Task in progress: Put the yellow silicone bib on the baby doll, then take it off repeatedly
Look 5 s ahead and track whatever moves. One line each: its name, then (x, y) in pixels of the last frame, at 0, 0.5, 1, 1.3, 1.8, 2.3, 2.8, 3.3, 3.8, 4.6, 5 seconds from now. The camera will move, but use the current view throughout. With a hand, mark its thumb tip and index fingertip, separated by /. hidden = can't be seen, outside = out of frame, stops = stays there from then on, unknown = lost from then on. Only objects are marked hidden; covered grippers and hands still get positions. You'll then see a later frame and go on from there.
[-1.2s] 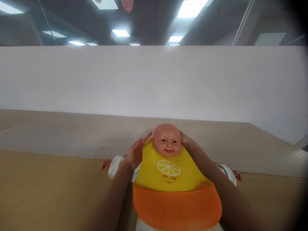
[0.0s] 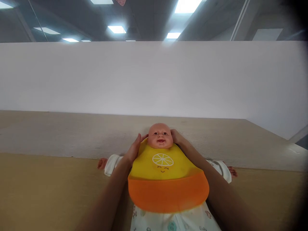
yellow silicone bib: (166, 175) (164, 172) (163, 170) stops
baby doll in white pajamas: (167, 196) (166, 192) (164, 186) stops
left hand: (142, 135)/(150, 134) (140, 135)/(149, 135) (144, 137)/(149, 137) (145, 139)/(149, 135) (146, 140)/(151, 135) (147, 138)/(153, 136) (142, 135)/(150, 135) (143, 135)/(150, 133) (145, 135)/(152, 135) (146, 137)/(151, 138) (148, 138)/(150, 137)
right hand: (169, 136)/(168, 137) (166, 138)/(166, 138) (177, 148)/(173, 143) (176, 144)/(174, 141) (177, 142)/(175, 141) (178, 150)/(169, 140) (178, 152)/(167, 138) (176, 151)/(167, 139) (175, 150)/(166, 141) (175, 148)/(173, 146) (177, 147)/(175, 145)

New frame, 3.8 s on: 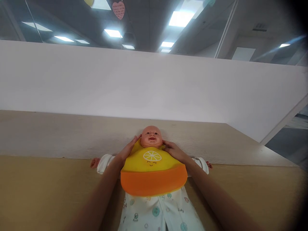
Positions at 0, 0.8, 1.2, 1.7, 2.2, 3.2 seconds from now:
left hand: (138, 136)/(144, 136) (138, 138)/(144, 139) (140, 139)/(142, 139) (135, 142)/(135, 137) (125, 193)/(127, 177) (104, 177)/(111, 167)
right hand: (164, 150)/(156, 141) (164, 148)/(163, 147) (166, 147)/(165, 146) (185, 167)/(180, 163) (194, 212)/(190, 184) (196, 170)/(192, 163)

